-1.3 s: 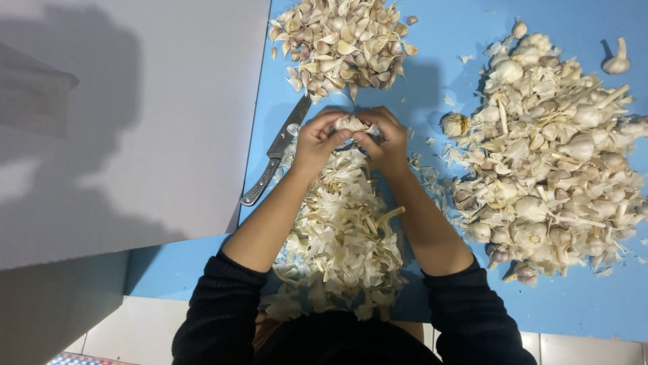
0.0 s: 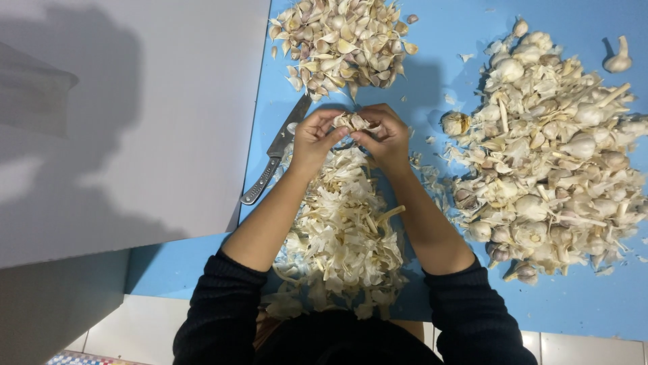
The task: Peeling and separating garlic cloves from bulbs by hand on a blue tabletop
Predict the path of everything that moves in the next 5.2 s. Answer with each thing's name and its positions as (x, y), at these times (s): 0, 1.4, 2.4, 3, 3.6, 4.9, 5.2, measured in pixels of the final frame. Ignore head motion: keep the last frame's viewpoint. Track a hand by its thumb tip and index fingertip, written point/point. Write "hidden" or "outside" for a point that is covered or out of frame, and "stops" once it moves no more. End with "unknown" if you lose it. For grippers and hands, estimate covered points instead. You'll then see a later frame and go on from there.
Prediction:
partial garlic bulb: (353, 123) (365, 125) (359, 126) (355, 129) (371, 125) (377, 128) (377, 128)
yellowish garlic clove: hidden hidden hidden (336, 123) (341, 127) (355, 125) (353, 127)
left hand: (348, 128)/(341, 111) (353, 130)/(356, 117) (345, 123)/(353, 114) (325, 111)/(339, 115) (331, 119)/(339, 118) (341, 123)/(342, 122) (342, 124)/(340, 123)

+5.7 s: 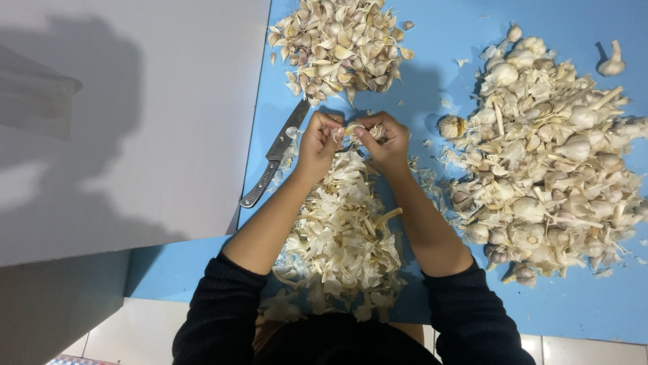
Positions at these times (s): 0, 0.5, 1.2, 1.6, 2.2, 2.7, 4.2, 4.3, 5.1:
left hand: (340, 128)/(338, 127) (349, 131)/(351, 124) (350, 133)/(349, 134) (343, 129)/(343, 132) (346, 129)/(340, 115) (336, 123)/(339, 120) (343, 128)/(352, 126) (342, 125)/(351, 126) (347, 128)/(347, 124)

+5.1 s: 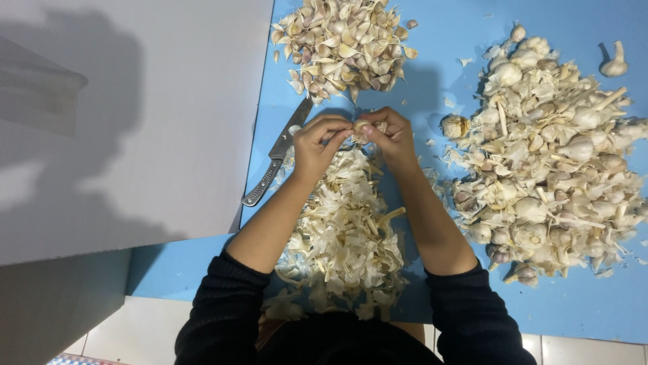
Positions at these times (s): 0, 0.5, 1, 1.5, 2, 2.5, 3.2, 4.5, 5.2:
partial garlic bulb: (382, 127) (401, 105) (400, 39) (362, 108) (351, 123) (355, 130) stops
yellowish garlic clove: (360, 127) (382, 102) (382, 33) hidden hidden hidden hidden hidden hidden
left hand: (351, 127)/(352, 123) (343, 120)/(347, 116) (338, 119)/(339, 113) (343, 123)/(344, 104) (344, 129)/(344, 118) (350, 134)/(348, 122) (346, 128)/(347, 121) (354, 133)/(351, 125) (337, 124)/(343, 119)
right hand: (362, 125)/(362, 117) (383, 98)/(385, 99) (377, 33)/(379, 25) (361, 118)/(367, 97) (354, 132)/(358, 119) (358, 129)/(358, 120) (359, 124)/(357, 121) (348, 134)/(354, 125) (350, 131)/(353, 121)

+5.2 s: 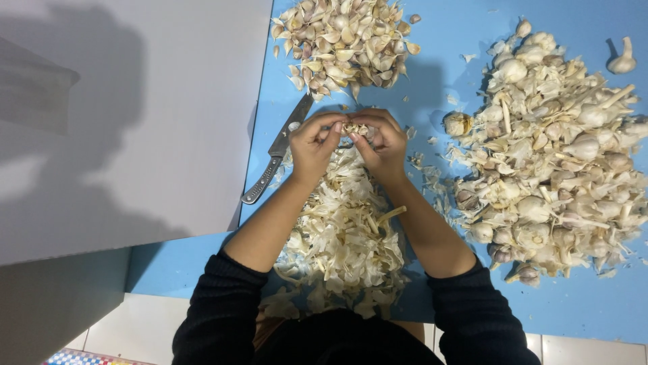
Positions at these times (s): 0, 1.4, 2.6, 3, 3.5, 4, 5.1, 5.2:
partial garlic bulb: (356, 129) (349, 117) (364, 129) (356, 120) (354, 125) (357, 125) (351, 127) (349, 129)
brownish garlic piece: hidden (362, 118) (447, 108) stops
left hand: (337, 122)/(343, 117) (349, 128)/(341, 106) (362, 130)/(368, 114) (355, 126)/(351, 111) (347, 134)/(347, 115) (349, 131)/(350, 112) (349, 128)/(349, 118) (346, 125)/(348, 119)
right hand: (350, 130)/(353, 119) (362, 123)/(363, 117) (393, 112)/(388, 99) (359, 122)/(357, 109) (357, 124)/(357, 122) (367, 123)/(364, 112) (356, 128)/(359, 131) (352, 133)/(358, 135)

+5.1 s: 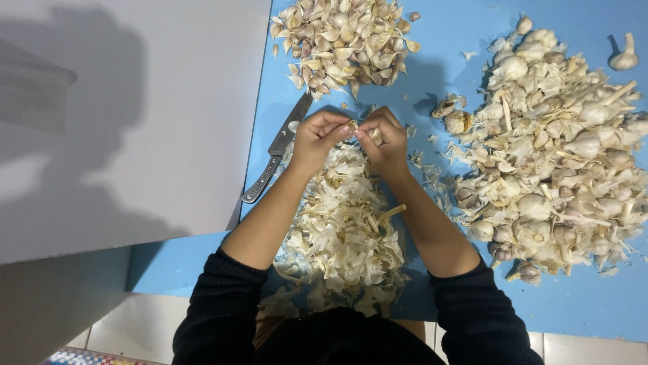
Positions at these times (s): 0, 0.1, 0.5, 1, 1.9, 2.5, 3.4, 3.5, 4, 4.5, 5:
partial garlic bulb: (350, 126) (348, 127) (342, 126) (341, 127) (328, 123) (355, 120) (349, 130) (349, 130) (349, 133) (330, 121) (333, 129)
small cream garlic clove: (376, 135) (372, 138) (374, 138) (373, 134) (384, 50) hidden hidden hidden hidden hidden hidden
left hand: (348, 126)/(348, 117) (345, 123)/(347, 117) (336, 116)/(341, 111) (341, 117)/(342, 112) (339, 119)/(340, 114) (352, 125)/(350, 108) (347, 127)/(353, 128) (348, 126)/(354, 127) (339, 123)/(350, 124) (331, 122)/(344, 115) (349, 127)/(350, 122)
right hand: (355, 127)/(358, 129) (351, 131)/(357, 133) (350, 131)/(359, 134) (348, 131)/(347, 122) (388, 39)/(377, 49) (353, 127)/(359, 112) (350, 140)/(359, 132) (350, 139)/(359, 131) (355, 134)/(358, 131) (367, 122)/(365, 110) (357, 126)/(357, 119)

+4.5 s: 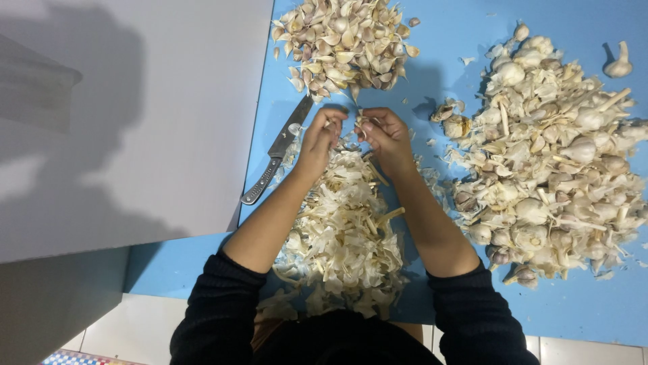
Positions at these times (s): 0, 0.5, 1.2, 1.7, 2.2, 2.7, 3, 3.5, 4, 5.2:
partial garlic bulb: (330, 124) (333, 132) (340, 132) (336, 130) (341, 133) (345, 134) (338, 131) (339, 134) (337, 132) (322, 119)
pinkish white garlic clove: (360, 124) (351, 127) (357, 131) (350, 129) (357, 135) (360, 133) (355, 129) (353, 131) (352, 129) (384, 90)
left hand: (331, 124)/(344, 118) (349, 130)/(349, 124) (352, 135)/(355, 118) (344, 131)/(347, 113) (351, 136)/(354, 127) (354, 137)/(359, 123) (345, 132)/(349, 122) (353, 135)/(355, 127) (350, 133)/(352, 125) (327, 118)/(334, 111)
right hand: (366, 125)/(364, 113) (357, 128)/(357, 121) (365, 121)/(368, 123) (381, 115)/(384, 115) (364, 122)/(362, 133) (371, 118)/(368, 126) (367, 120)/(359, 112) (364, 120)/(356, 125) (365, 120)/(357, 125) (388, 87)/(390, 78)

